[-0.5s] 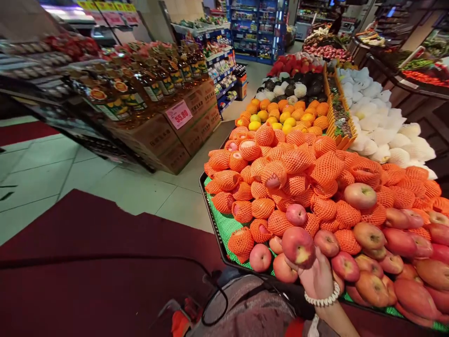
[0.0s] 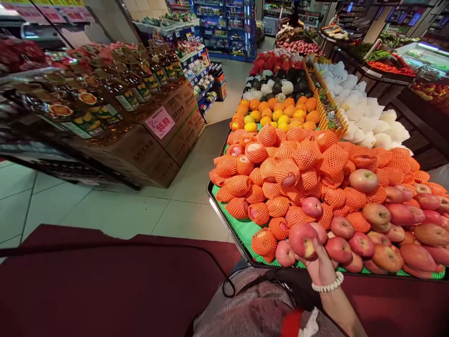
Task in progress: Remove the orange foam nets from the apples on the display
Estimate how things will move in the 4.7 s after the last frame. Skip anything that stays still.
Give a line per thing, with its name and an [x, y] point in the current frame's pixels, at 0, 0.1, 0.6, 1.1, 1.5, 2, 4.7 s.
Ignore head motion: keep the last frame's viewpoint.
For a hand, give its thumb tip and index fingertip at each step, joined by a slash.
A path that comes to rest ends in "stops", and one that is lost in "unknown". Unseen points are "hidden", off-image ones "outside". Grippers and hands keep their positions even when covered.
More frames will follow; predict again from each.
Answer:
red apple: [303, 240] [298, 241] [258, 240] [247, 231] [242, 228] stops
red-yellow apple: [264, 243] [264, 243] [264, 243] [264, 243] [266, 244] [268, 245] [275, 241]
orange foam net: [264, 242] [264, 242] [264, 242] [264, 242] [264, 249] [272, 251] [278, 235]
right hand: [310, 238]/[304, 234] [301, 237]/[299, 232] [259, 235]/[259, 232] [258, 252]/[258, 232] [268, 255]/[272, 264] [272, 261]/[275, 239] [282, 234]/[285, 226]

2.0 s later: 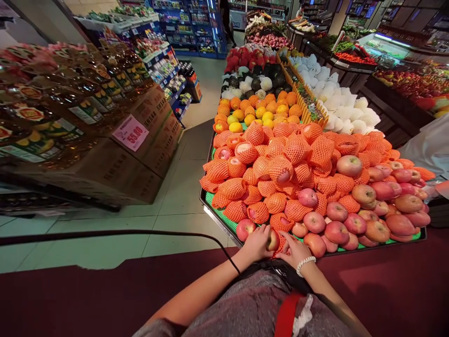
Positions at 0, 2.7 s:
orange foam net: [276, 245] [281, 229]
left hand: [271, 255]/[272, 230] [280, 253]/[279, 224]
right hand: [279, 255]/[278, 234] [286, 227]/[286, 219]

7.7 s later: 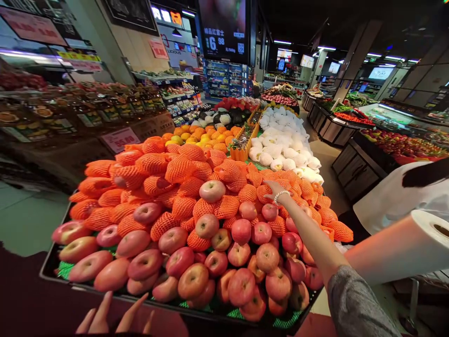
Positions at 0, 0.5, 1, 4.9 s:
red apple: hidden [268, 192] [247, 266] hidden
orange foam net: hidden [268, 192] [246, 266] hidden
right hand: [267, 194]/[266, 183] [262, 204]/[265, 185] [239, 299]/[253, 245] unknown

